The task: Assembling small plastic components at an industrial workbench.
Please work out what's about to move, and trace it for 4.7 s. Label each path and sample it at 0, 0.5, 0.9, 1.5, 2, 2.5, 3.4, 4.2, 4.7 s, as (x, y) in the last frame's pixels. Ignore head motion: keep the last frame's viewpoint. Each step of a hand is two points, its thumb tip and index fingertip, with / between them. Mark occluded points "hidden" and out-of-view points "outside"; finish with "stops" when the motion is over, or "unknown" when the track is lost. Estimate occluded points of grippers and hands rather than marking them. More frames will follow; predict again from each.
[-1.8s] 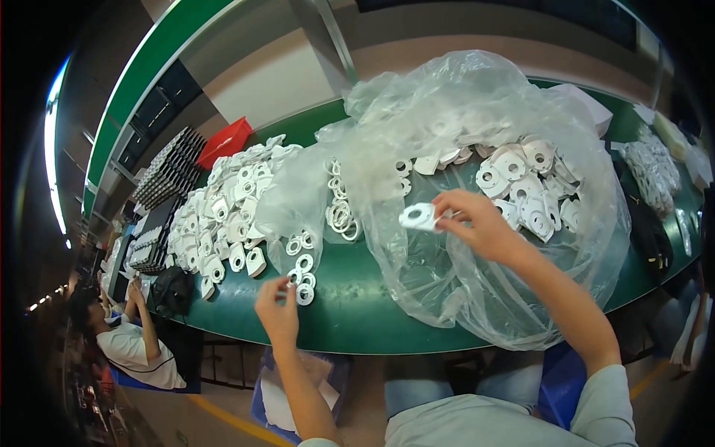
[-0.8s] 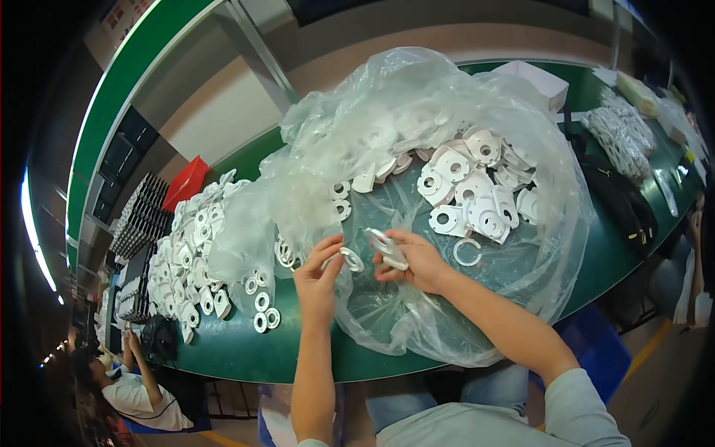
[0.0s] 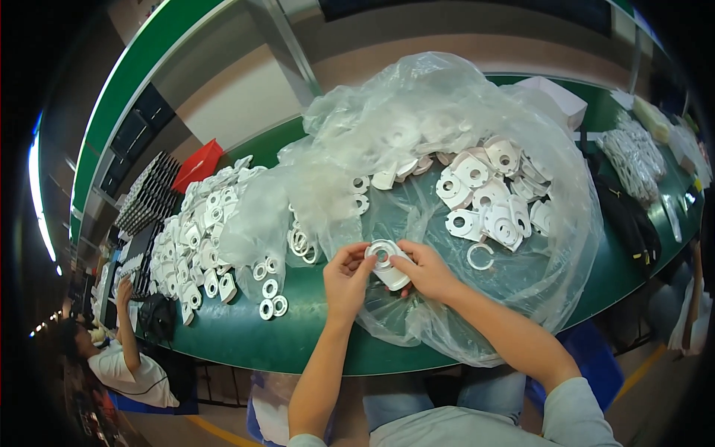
thin white C-shaped ring: hidden hidden hidden (288, 236) (283, 233) (355, 247) (377, 257) (383, 241) (387, 243)
left hand: (373, 257)/(368, 246) (295, 258)/(293, 253) (302, 255)/(299, 248) (275, 245)/(278, 239) (281, 242)/(282, 236) (354, 267)/(359, 255) (368, 284)/(387, 267) (359, 250)/(361, 231) (372, 252)/(372, 242)
right hand: (390, 257)/(384, 261) (396, 248)/(389, 259) (393, 253)/(389, 262) (393, 254)/(390, 264) (392, 253)/(388, 264) (391, 244)/(381, 260) (385, 245)/(382, 267) (392, 245)/(382, 241) (395, 253)/(386, 248)

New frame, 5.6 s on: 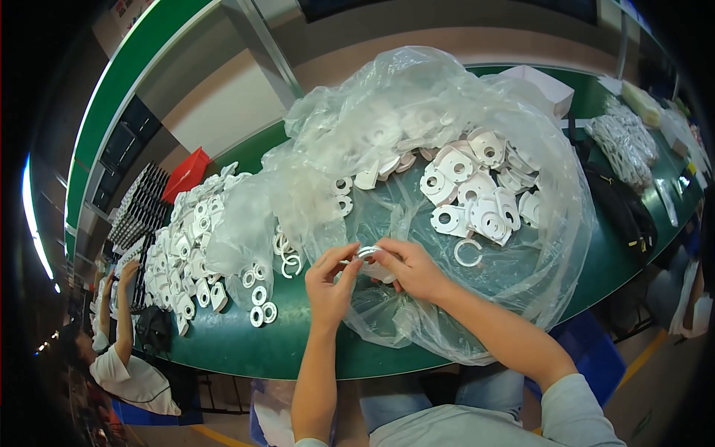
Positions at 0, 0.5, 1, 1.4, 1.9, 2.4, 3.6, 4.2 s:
white plastic plate with hole: (375, 266) (374, 270) (380, 276) (372, 260) (376, 261) (378, 284) hidden hidden
white plastic plate with hole: (449, 220) (449, 220) (449, 220) (449, 220) (449, 220) (449, 220) (449, 220) (406, 214)
white round plastic washer: (368, 254) (366, 258) (371, 268) (370, 257) (375, 260) (367, 279) hidden hidden
white round plastic washer: (256, 316) (256, 316) (256, 316) (256, 316) (256, 316) (256, 316) (258, 315) (281, 301)
thin white C-shaped ring: (368, 253) (366, 256) (371, 267) (370, 257) (375, 260) (367, 279) hidden hidden
left hand: (359, 261)/(357, 245) (359, 264)/(358, 250) (360, 261)/(361, 256) (359, 264)/(357, 254) (364, 267)/(360, 260) (354, 286)/(348, 270) (263, 324)/(254, 313) (275, 297)/(274, 287)
right hand: (377, 253)/(372, 261) (374, 258)/(371, 267) (375, 255)/(376, 271) (379, 263)/(379, 260) (383, 266)/(381, 259) (384, 257)/(379, 262) (449, 230)/(445, 210) (418, 215)/(417, 207)

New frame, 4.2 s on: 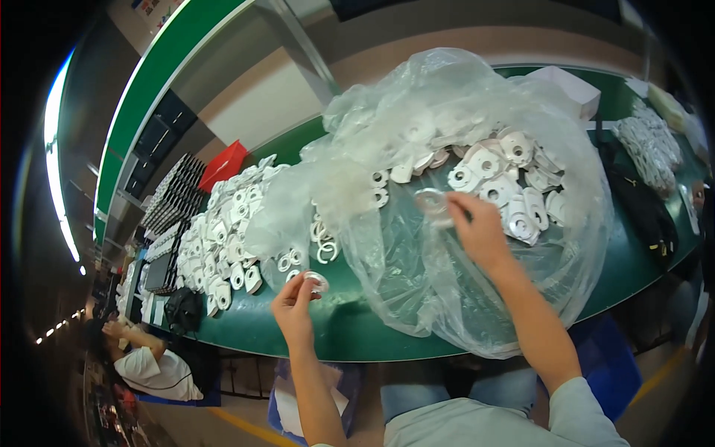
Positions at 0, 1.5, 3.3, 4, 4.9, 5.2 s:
white plastic plate with hole: (437, 207) (417, 259) (413, 260) (415, 248) stops
white round plastic washer: (315, 284) (407, 252) (404, 251) (409, 239) stops
thin white C-shaped ring: (327, 253) (331, 258) (398, 250) (408, 239) stops
left hand: (309, 281)/(308, 271) (329, 271)/(321, 261) (392, 239)/(390, 237) (381, 235)/(382, 232) (396, 245)/(399, 239) (396, 245)/(398, 232)
right hand: (449, 209)/(448, 201) (415, 243)/(413, 244) (411, 260)/(406, 242) (416, 250)/(414, 231) (414, 238)/(410, 239) (415, 236)/(411, 238)

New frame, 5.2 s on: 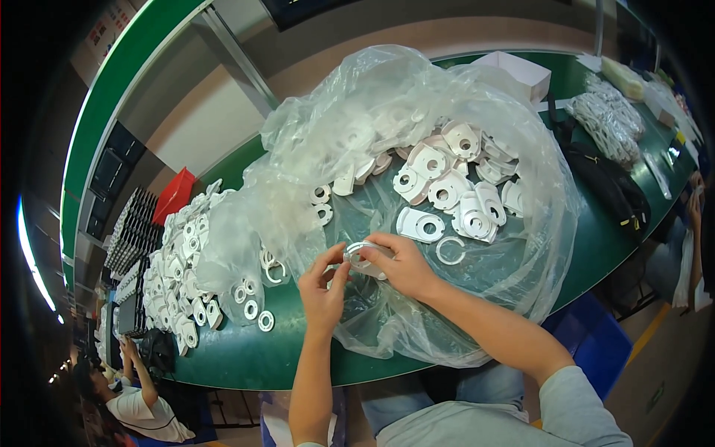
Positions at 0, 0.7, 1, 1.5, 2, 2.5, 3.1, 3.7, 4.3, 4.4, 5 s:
white plastic plate with hole: (365, 260) (368, 269) (370, 273) (364, 275) (206, 340) hidden hidden hidden hidden hidden hidden
white plastic plate with hole: (421, 225) (421, 225) (421, 225) (421, 225) (421, 225) (421, 225) (409, 221) (376, 248) (376, 253) stops
white round plastic washer: (356, 253) (362, 260) (363, 264) (356, 271) (205, 346) hidden hidden hidden hidden hidden hidden
white round plastic washer: (251, 310) (251, 310) (251, 310) (251, 310) (251, 310) (247, 311) (279, 279) (363, 250) (365, 242) (363, 243) (366, 247)
thin white C-shaped ring: (356, 251) (362, 259) (363, 262) (356, 271) (205, 346) hidden hidden hidden hidden hidden hidden
left hand: (345, 263)/(345, 249) (351, 268)/(350, 256) (352, 269)/(352, 258) (355, 272)/(350, 262) (196, 345)/(195, 346) (249, 318)/(242, 309) (265, 282)/(267, 278) (350, 243)/(355, 241) (359, 248)/(357, 241) (361, 249)/(359, 246) (362, 253)/(361, 256)
right hand: (363, 252)/(360, 254) (364, 263)/(360, 264) (363, 264)/(363, 267) (365, 248)/(361, 260) (371, 250)/(367, 266) (421, 210)/(420, 211) (413, 238)/(415, 230) (386, 258)/(362, 221) (374, 251)/(369, 225) (375, 248)/(369, 229) (377, 242)/(374, 238)

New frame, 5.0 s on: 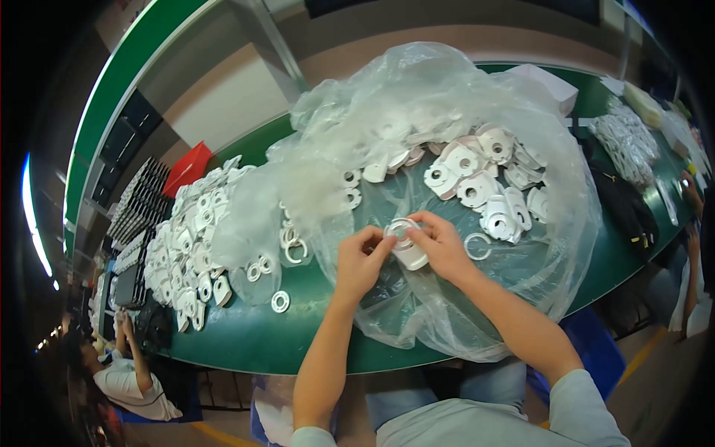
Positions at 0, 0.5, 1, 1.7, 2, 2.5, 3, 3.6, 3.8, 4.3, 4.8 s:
white plastic plate with hole: (408, 245) (410, 248) (409, 247) (391, 251) (392, 253) (385, 272) (387, 276) (393, 256) (397, 247) stops
white round plastic washer: (401, 234) (403, 237) (402, 237) (392, 237) (396, 239) (386, 260) (388, 266) (396, 247) (400, 234) stops
thin white C-shaped ring: (296, 251) (299, 253) (260, 236) (346, 240) (351, 243) (374, 262) (377, 269) (387, 248) (391, 235) stops
left hand: (392, 240)/(390, 243) (288, 245)/(285, 240) (256, 238)/(253, 235) (343, 222)/(347, 217) (342, 223)/(346, 216) (373, 245)/(372, 241) (382, 257)/(382, 252) (360, 231)/(362, 227) (370, 234)/(374, 230) (375, 238)/(378, 233) (379, 241)/(384, 227)
right hand: (410, 230)/(405, 226) (409, 228)/(407, 230) (411, 226)/(406, 228) (401, 245)/(388, 235) (400, 243)/(386, 236) (404, 273)/(383, 251) (401, 278)/(381, 257) (399, 261)/(388, 238) (398, 253)/(393, 233) (395, 248)/(389, 238) (399, 239)/(390, 245)

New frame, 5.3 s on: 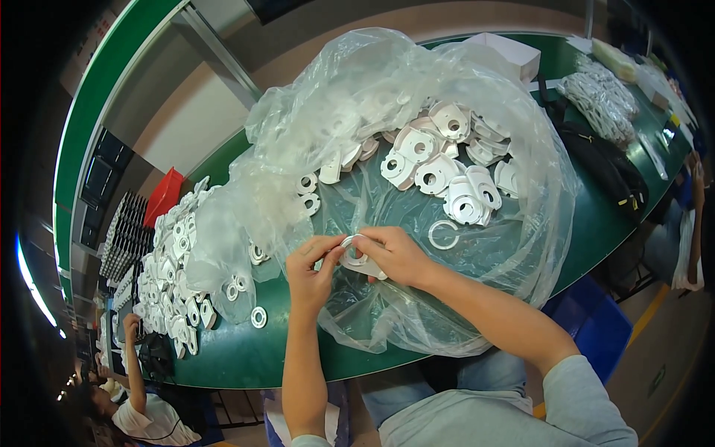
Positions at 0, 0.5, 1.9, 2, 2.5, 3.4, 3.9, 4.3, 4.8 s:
white plastic plate with hole: (436, 175) (436, 175) (439, 174) (439, 174) (436, 148) (361, 257) stops
white round plastic washer: (258, 317) (258, 317) (260, 320) (260, 319) (251, 321) (354, 244) stops
thin white C-shaped ring: hidden hidden hidden hidden hidden hidden (262, 253) (260, 259) (268, 267)
left hand: (338, 248)/(343, 239) (345, 250)/(345, 241) (266, 331)/(261, 322) (266, 330)/(260, 323) (263, 330)/(257, 324) (342, 279)/(350, 258) (259, 257)/(257, 250) (247, 253)/(246, 251) (256, 261)/(258, 264)
right hand: (356, 241)/(356, 255) (358, 238)/(367, 257) (436, 195)/(437, 178) (437, 197)/(436, 180) (428, 170)/(434, 157) (358, 249)/(355, 242) (364, 245)/(357, 242) (363, 245)/(354, 243) (362, 239)/(355, 242)

